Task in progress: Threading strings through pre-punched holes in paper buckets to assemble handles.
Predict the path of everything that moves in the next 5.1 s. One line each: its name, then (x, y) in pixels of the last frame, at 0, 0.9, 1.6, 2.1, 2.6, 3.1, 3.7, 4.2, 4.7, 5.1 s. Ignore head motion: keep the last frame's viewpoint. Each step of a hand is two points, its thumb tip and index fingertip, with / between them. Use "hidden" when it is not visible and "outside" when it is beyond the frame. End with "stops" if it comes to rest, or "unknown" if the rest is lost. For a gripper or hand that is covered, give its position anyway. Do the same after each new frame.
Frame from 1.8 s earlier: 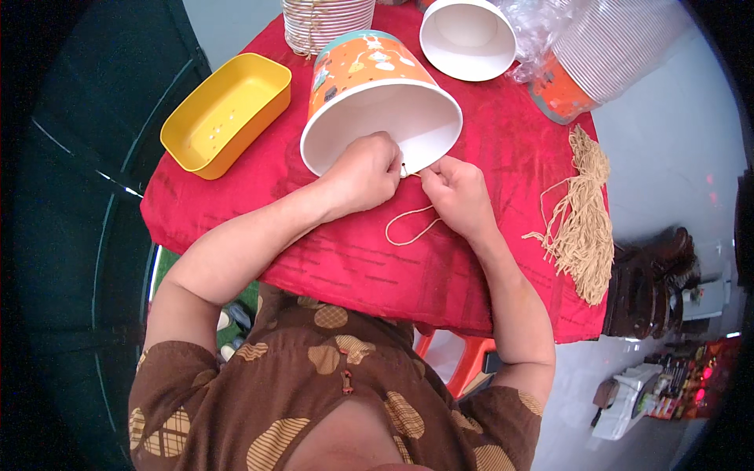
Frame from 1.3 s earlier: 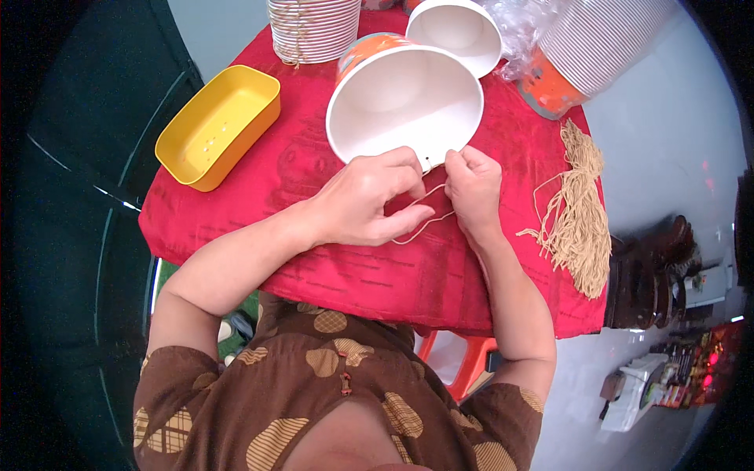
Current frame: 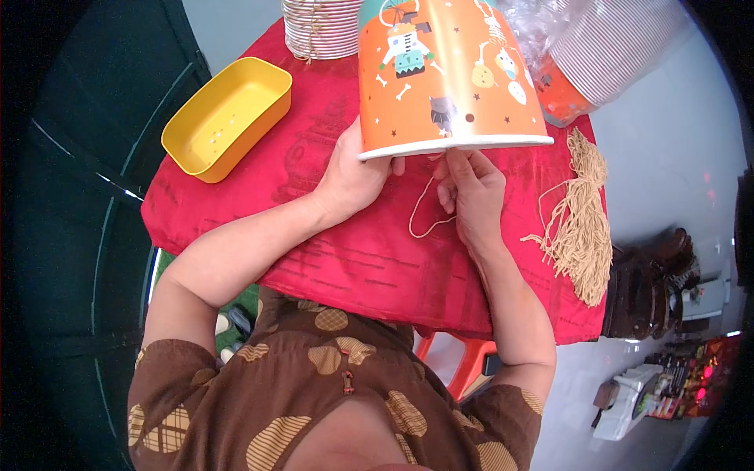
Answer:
orange printed paper bucket: (448, 80) (432, 81) (436, 84) (471, 89) (449, 92) (363, 41) (413, 74) (406, 72) (399, 68) (397, 68)
beige twine string: (413, 224) (413, 223) (413, 224) (458, 201) (454, 205) (381, 117) (388, 147) (388, 149) (385, 152) (385, 154)
left hand: (393, 133)/(399, 128) (392, 131)/(405, 143) (394, 138)/(403, 149) (420, 164)/(367, 87) (398, 142)/(393, 149) (367, 91)/(404, 99) (392, 128)/(412, 149) (388, 129)/(407, 147) (382, 125)/(397, 141) (378, 124)/(393, 142)
right hand: (452, 148)/(440, 158) (453, 155)/(446, 168) (457, 152)/(448, 166) (546, 143)/(549, 126) (494, 147)/(504, 127) (442, 161)/(448, 161) (495, 140)/(483, 126) (500, 140)/(495, 120) (506, 138)/(500, 123) (517, 137)/(513, 124)

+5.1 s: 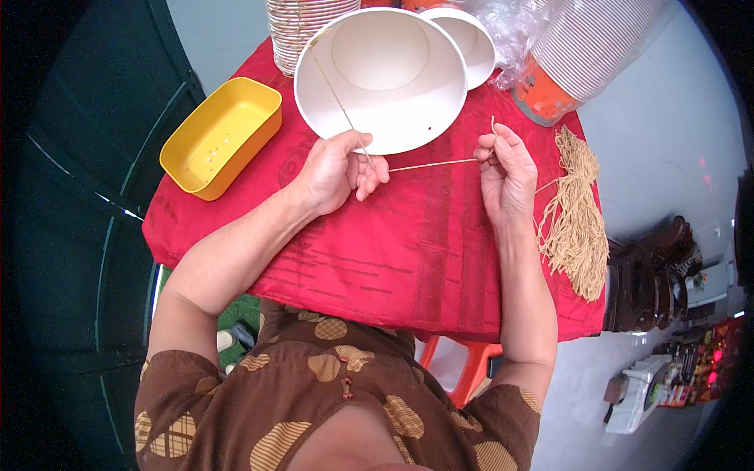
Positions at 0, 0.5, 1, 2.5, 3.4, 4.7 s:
orange printed paper bucket: (381, 80) (383, 82) (384, 85) (400, 98) (392, 93) (378, 118)
beige twine string: (373, 165) (373, 167) (368, 167) (367, 172) (360, 168) (334, 235)
left hand: (365, 136)/(381, 153) (365, 136)/(383, 152) (369, 136)/(397, 156) (370, 141)/(380, 178) (368, 144)/(386, 164) (403, 179)/(417, 177)
right hand: (502, 139)/(497, 126) (504, 138)/(501, 128) (466, 149)/(461, 152) (442, 163)/(447, 170) (446, 156)/(437, 156) (428, 168)/(431, 192)

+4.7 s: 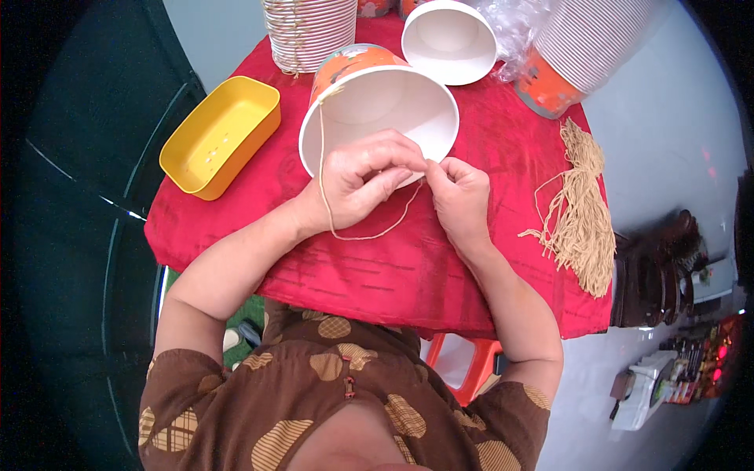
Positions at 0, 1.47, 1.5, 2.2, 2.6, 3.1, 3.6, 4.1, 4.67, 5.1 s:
orange printed paper bucket: (377, 113) (360, 119) (360, 119) (363, 118) (363, 118) (363, 117) (361, 116) (364, 116) (372, 117) (374, 119)
beige twine string: (335, 233) (317, 245) (317, 245) (322, 245) (326, 245) (328, 247) (325, 247) (339, 233) (368, 226) (369, 219)
left hand: (403, 174)/(418, 172) (392, 169)/(391, 171) (391, 169)/(390, 172) (389, 178)/(391, 167) (392, 177)/(384, 179) (390, 181)/(384, 183) (389, 181)/(383, 183) (393, 181)/(383, 184) (398, 182)/(386, 187) (407, 179)/(397, 191)
right hand: (429, 162)/(433, 187) (416, 169)/(416, 183) (417, 169)/(416, 183) (418, 169)/(408, 179) (407, 181)/(406, 183) (415, 187)/(422, 193) (407, 191)/(399, 201) (423, 187)/(413, 185) (418, 183)/(414, 194) (417, 189)/(413, 202)

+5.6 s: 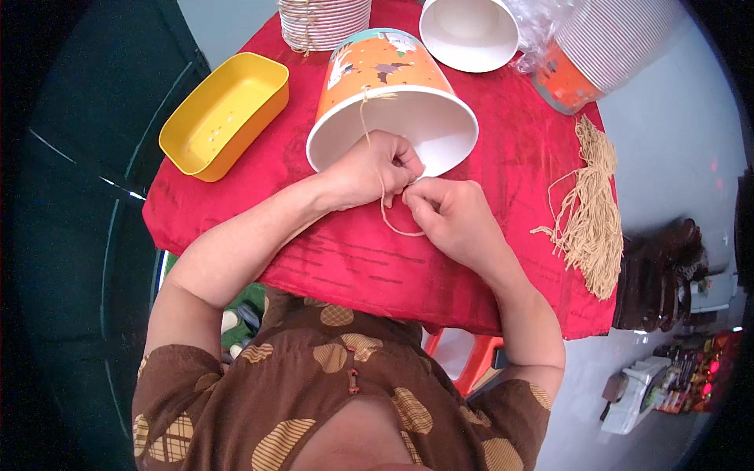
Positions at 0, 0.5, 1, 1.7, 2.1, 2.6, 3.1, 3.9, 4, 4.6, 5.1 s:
beige twine string: (384, 206) (389, 193) (381, 197) (380, 191) (382, 194) (377, 190) (372, 192) (368, 198) (370, 198) (379, 192) (373, 190)
left hand: (416, 177)/(414, 182) (419, 180)/(412, 180) (415, 171)/(412, 178) (419, 167)/(411, 163) (422, 169)/(415, 162) (415, 168)/(406, 168) (412, 170)/(403, 170) (409, 175)/(410, 168) (408, 175)/(410, 168) (407, 164)/(411, 155) (408, 166)/(406, 156)
right hand: (416, 199)/(414, 204) (425, 177)/(417, 185) (430, 175)/(430, 161) (431, 165)/(432, 164) (431, 166)/(433, 167) (423, 180)/(424, 183) (424, 188)/(415, 175) (430, 165)/(431, 157) (429, 166)/(430, 157) (427, 166)/(425, 154) (431, 159)/(424, 148)

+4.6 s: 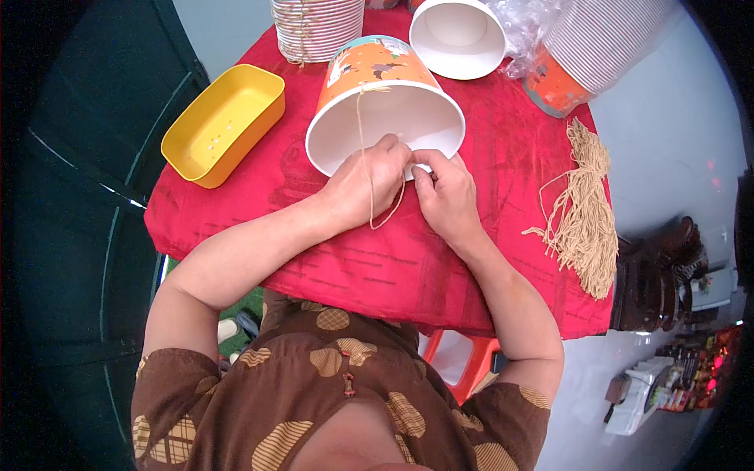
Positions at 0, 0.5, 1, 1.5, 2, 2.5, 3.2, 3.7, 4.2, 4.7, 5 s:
orange printed paper bucket: (384, 105) (387, 104) (389, 104) (388, 104) (372, 103) (369, 102) stops
left hand: (399, 170)/(402, 161) (400, 172)/(397, 162) (402, 175)/(395, 164) (401, 176)/(397, 167) (393, 164)/(393, 164) (382, 154)/(380, 156) (404, 169)/(395, 175) (404, 168)/(391, 177) (399, 170)/(391, 179) stops
right hand: (418, 171)/(416, 160) (422, 165)/(415, 154) (421, 168)/(416, 164) (417, 177)/(418, 171) (414, 182)/(418, 179) (421, 180)/(422, 176) (415, 184)/(418, 181) (416, 189)/(421, 187) (426, 171)/(425, 160) (417, 171)/(407, 155) (425, 183)/(417, 177)

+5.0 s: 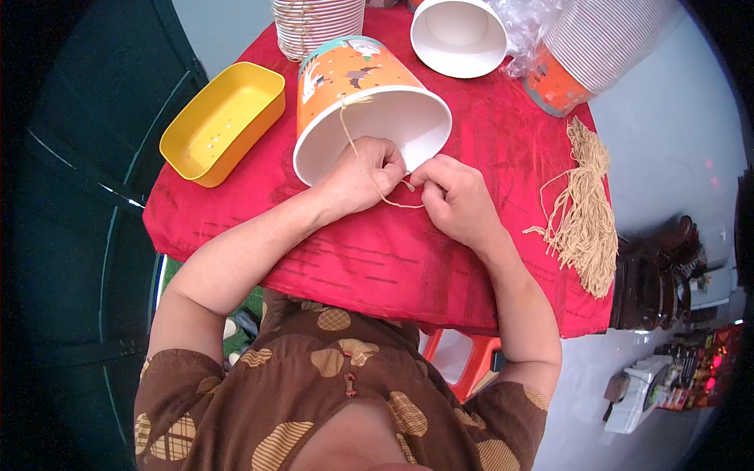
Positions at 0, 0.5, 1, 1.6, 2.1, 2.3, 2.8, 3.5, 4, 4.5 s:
beige twine string: (382, 195) (391, 189) (387, 192) (392, 183) (396, 182) (394, 175) (391, 167) stops
left hand: (396, 167)/(394, 175) (399, 170)/(395, 175) (398, 182)/(397, 176) (405, 162)/(401, 160) (402, 159)/(399, 160) (402, 158)/(399, 160) (403, 156)/(400, 162) (395, 154)/(397, 158) (393, 167)/(390, 166) (393, 170)/(390, 169)
right hand: (426, 181)/(419, 176) (415, 190)/(421, 187) (418, 184)/(420, 185) (436, 164)/(432, 165) (427, 168)/(426, 161) (412, 168)/(418, 163) (409, 168)/(415, 165) stops

